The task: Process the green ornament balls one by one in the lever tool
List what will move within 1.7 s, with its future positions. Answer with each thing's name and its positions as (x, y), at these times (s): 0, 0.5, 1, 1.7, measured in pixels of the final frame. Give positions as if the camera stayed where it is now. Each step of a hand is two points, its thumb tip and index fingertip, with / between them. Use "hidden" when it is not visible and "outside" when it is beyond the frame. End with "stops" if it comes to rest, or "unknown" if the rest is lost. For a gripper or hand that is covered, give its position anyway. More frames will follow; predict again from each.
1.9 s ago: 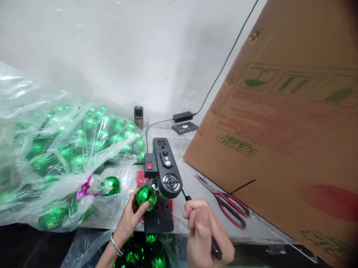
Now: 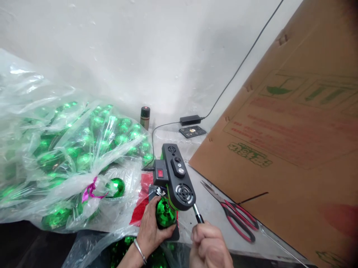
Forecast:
metal tool lever with black grip: (206, 235) (209, 231) (212, 225) (204, 232)
left hand: (169, 225)/(159, 199) (172, 224)/(162, 198) (168, 228)/(159, 200) (116, 190)/(118, 177)

